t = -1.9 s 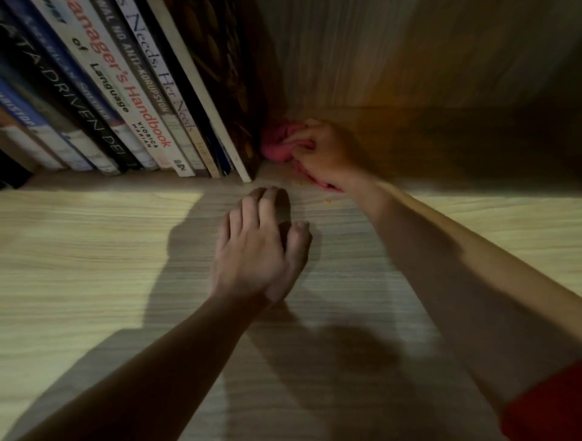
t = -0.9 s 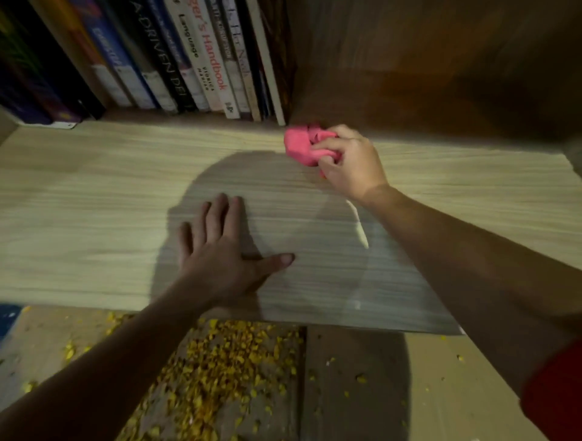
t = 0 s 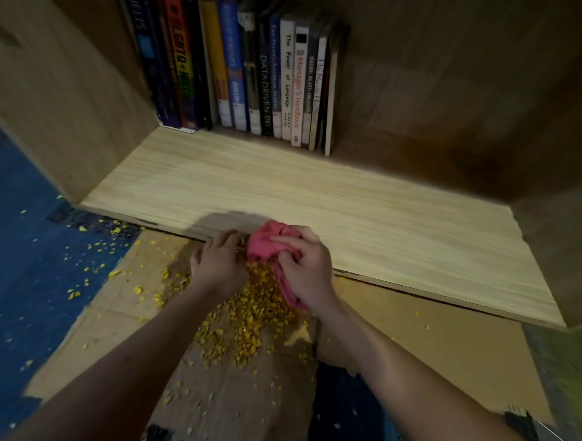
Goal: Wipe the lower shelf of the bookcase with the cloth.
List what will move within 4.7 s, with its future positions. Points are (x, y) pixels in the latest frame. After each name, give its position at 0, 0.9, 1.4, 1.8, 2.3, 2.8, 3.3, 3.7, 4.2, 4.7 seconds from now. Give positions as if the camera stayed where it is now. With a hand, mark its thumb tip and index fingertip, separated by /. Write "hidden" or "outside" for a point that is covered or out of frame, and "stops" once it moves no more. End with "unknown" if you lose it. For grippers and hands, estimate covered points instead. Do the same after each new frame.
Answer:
pink cloth: (271, 244) (296, 197) (262, 149) (214, 186) (194, 244) (138, 194) (148, 144) (177, 136) (211, 215) (236, 261)
left hand: (243, 250)/(244, 227) (220, 246)/(186, 208) (216, 243)/(183, 213) (219, 242)/(205, 212) (145, 213)/(154, 200) (135, 167)/(124, 158) (155, 164)/(159, 143) (178, 144)/(188, 137) (200, 238)/(227, 226) (223, 269)/(247, 243)
right hand: (280, 254)/(265, 242) (302, 210)/(304, 190) (265, 156)/(269, 146) (230, 196)/(216, 184) (205, 247)/(189, 240) (196, 179)/(199, 180) (200, 191)/(209, 172) (199, 184)/(211, 165) (246, 228)/(229, 223) (280, 253)/(263, 248)

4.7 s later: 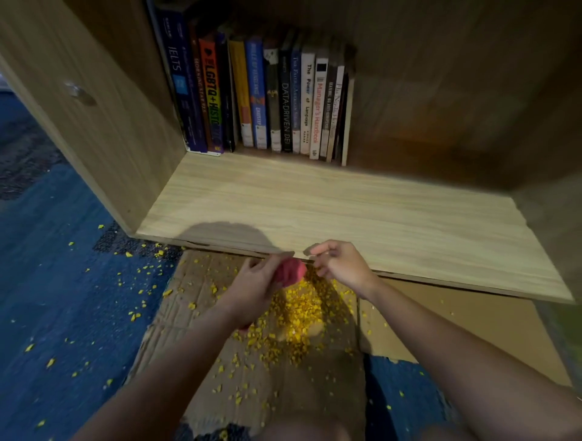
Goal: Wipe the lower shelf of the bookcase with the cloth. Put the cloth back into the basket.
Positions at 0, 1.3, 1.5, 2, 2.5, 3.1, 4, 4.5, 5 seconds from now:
pink cloth: (289, 272) (343, 271) (360, 262) hidden hidden hidden hidden hidden hidden
left hand: (279, 280)/(296, 255) (346, 273)/(328, 245) (358, 272)/(330, 227) unknown
right hand: (324, 261)/(309, 258) (348, 279)/(337, 262) (374, 276)/(351, 253) unknown

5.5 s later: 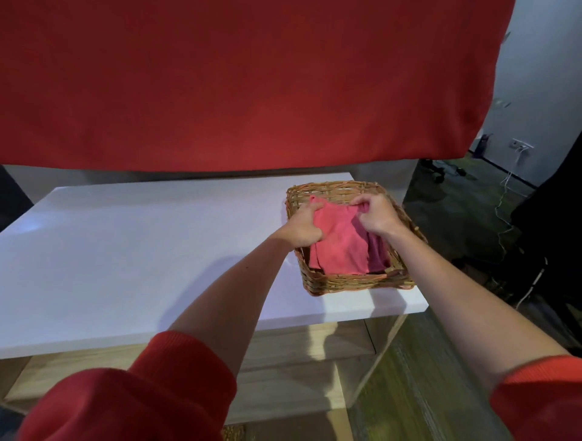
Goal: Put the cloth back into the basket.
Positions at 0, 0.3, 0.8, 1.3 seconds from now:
pink cloth: (344, 238) (334, 251) (332, 240) (322, 242)
left hand: (318, 236)/(322, 202) (312, 250)/(324, 225) (319, 258)/(307, 245) (303, 250)/(296, 227)
right hand: (361, 214)/(349, 205) (339, 250)/(333, 237) (325, 260)/(320, 267) (320, 250)/(319, 255)

